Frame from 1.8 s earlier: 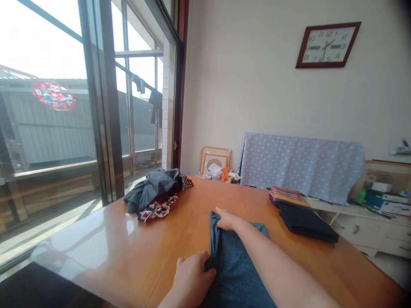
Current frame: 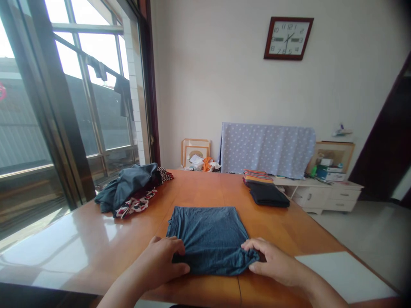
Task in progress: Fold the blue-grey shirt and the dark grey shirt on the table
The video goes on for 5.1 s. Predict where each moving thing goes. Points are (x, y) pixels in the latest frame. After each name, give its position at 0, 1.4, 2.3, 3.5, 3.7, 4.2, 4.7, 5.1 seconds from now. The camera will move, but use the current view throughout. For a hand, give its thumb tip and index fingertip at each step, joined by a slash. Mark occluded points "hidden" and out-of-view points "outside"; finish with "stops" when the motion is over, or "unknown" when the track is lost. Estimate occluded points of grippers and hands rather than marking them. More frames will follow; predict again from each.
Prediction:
blue-grey shirt: (209, 240) (211, 241) (212, 238) (213, 242) (214, 243) (216, 240) (220, 239) (219, 241)
left hand: (185, 267)/(183, 260) (191, 267)/(191, 260) (208, 264)/(207, 257) (198, 255)/(203, 254) (200, 248)/(201, 249) (219, 263)/(213, 247) (214, 246)/(216, 245) (216, 250)/(213, 240)
right hand: (254, 268)/(247, 254) (265, 276)/(254, 267) (265, 268)/(258, 266) (255, 257)/(253, 259) (253, 244)/(249, 245) (251, 232)/(249, 233) (254, 245)/(240, 225) (246, 225)/(240, 222)

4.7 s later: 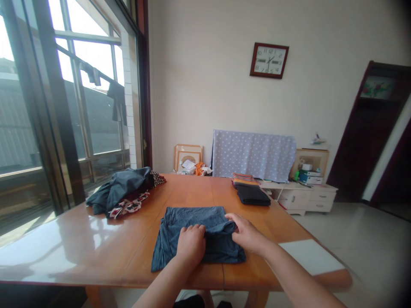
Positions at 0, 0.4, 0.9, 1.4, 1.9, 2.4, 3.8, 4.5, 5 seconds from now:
blue-grey shirt: (207, 231) (206, 233) (201, 234) (198, 222) (198, 217) (198, 217) (198, 217) (195, 220) (199, 226)
left hand: (202, 238)/(204, 237) (203, 241)/(201, 233) (176, 212)/(179, 208) (178, 186)/(181, 184) (181, 182)/(183, 180) (182, 184)/(184, 183) (184, 184)/(185, 184) (170, 197)/(170, 198) (183, 211)/(184, 205)
right hand: (236, 235)/(225, 218) (229, 218)/(224, 216) (222, 196)/(222, 194) (217, 181)/(218, 180) (213, 181)/(214, 179) (212, 184)/(213, 184) (212, 188)/(211, 187) (218, 195)/(216, 196) (222, 206)/(220, 203)

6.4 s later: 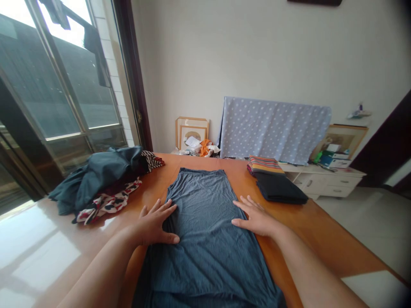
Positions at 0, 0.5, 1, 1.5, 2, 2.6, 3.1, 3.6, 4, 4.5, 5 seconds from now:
blue-grey shirt: (207, 233) (207, 233) (207, 233) (207, 233) (206, 231) (207, 223) (206, 212) (202, 205) stops
left hand: (178, 240)/(177, 206) (178, 244)/(178, 208) (173, 275)/(171, 231) outside/(170, 289) outside/(173, 306) (166, 306)/(175, 292) (168, 245)/(170, 244) (178, 198)/(178, 206) (176, 211)/(178, 206) (176, 205)/(177, 198) (176, 195)/(174, 195)
right hand: (235, 223)/(235, 203) (236, 228)/(237, 204) (252, 253)/(252, 219) outside/(276, 289) outside (279, 278)/(270, 276) (254, 222)/(252, 225) (234, 195)/(233, 199) (235, 201)/(233, 191) (237, 198)/(237, 189) (236, 197)/(237, 186)

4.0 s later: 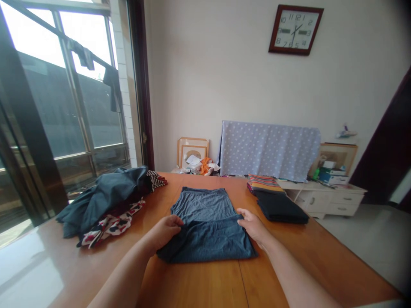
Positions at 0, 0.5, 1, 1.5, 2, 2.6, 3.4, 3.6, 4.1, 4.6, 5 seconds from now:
left hand: (182, 232)/(183, 227) (182, 225)/(182, 218) (182, 215)/(179, 215) (179, 213)/(175, 209) (188, 220)/(191, 217) (194, 235)/(192, 220) (198, 233)/(194, 219) (198, 234)/(193, 219) (195, 231)/(190, 220) (188, 203)/(186, 199) (188, 197)/(188, 185)
right hand: (238, 221)/(236, 210) (240, 217)/(240, 208) (240, 217)/(240, 205) (240, 215)/(243, 205) (246, 223)/(248, 226) (246, 223)/(248, 225) (229, 227)/(230, 214) stops

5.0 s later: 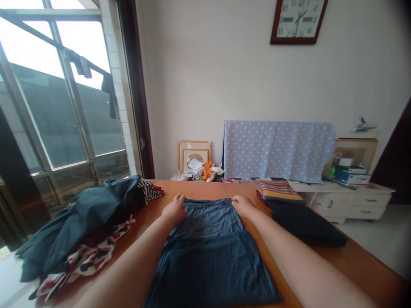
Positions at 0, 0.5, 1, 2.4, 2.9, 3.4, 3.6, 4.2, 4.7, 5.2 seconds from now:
blue-grey shirt: (210, 252) (209, 254) (208, 260) (216, 307) outside (220, 302) (220, 294) stops
left hand: (186, 212)/(186, 197) (187, 210)/(184, 198) (181, 216)/(183, 210) (164, 294)/(167, 289) (182, 296)/outside (176, 280)/(166, 292) (169, 284)/(163, 291) (147, 256)/(154, 245) (182, 247)/(183, 235) (190, 251)/(180, 238)
right hand: (234, 205)/(232, 206) (226, 206)/(225, 199) (237, 212)/(234, 210) (270, 285)/(263, 277) (278, 289)/(269, 288) (266, 271)/(280, 285) (269, 291)/(280, 295) (257, 277)/(248, 255) (258, 278)/(249, 254) (263, 268)/(255, 254)

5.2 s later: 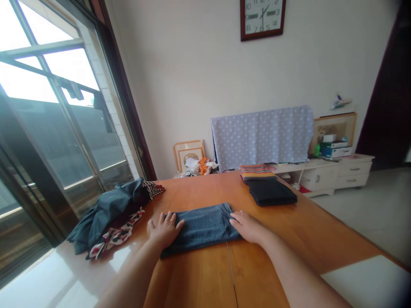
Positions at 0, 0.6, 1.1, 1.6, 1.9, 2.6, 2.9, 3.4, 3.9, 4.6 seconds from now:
blue-grey shirt: (200, 228) (200, 228) (198, 230) (188, 231) (186, 232) (169, 236) (174, 237) (162, 249) (166, 240) (197, 255)
left hand: (184, 220)/(178, 215) (233, 223)/(226, 211) (244, 238)/(237, 232) (227, 222)/(228, 222) (226, 223)/(226, 224) (198, 224)/(200, 220) (169, 236)/(171, 230) (144, 253)/(147, 249) (156, 252)/(153, 248) (181, 236)/(186, 226)
right hand: (232, 221)/(229, 216) (241, 211)/(238, 212) (244, 209)/(243, 213) (237, 209)/(237, 215) (233, 205)/(233, 213) (204, 205)/(204, 205) (182, 206)/(184, 207) (159, 223)/(161, 223) (180, 220)/(179, 212) (225, 250)/(227, 249)

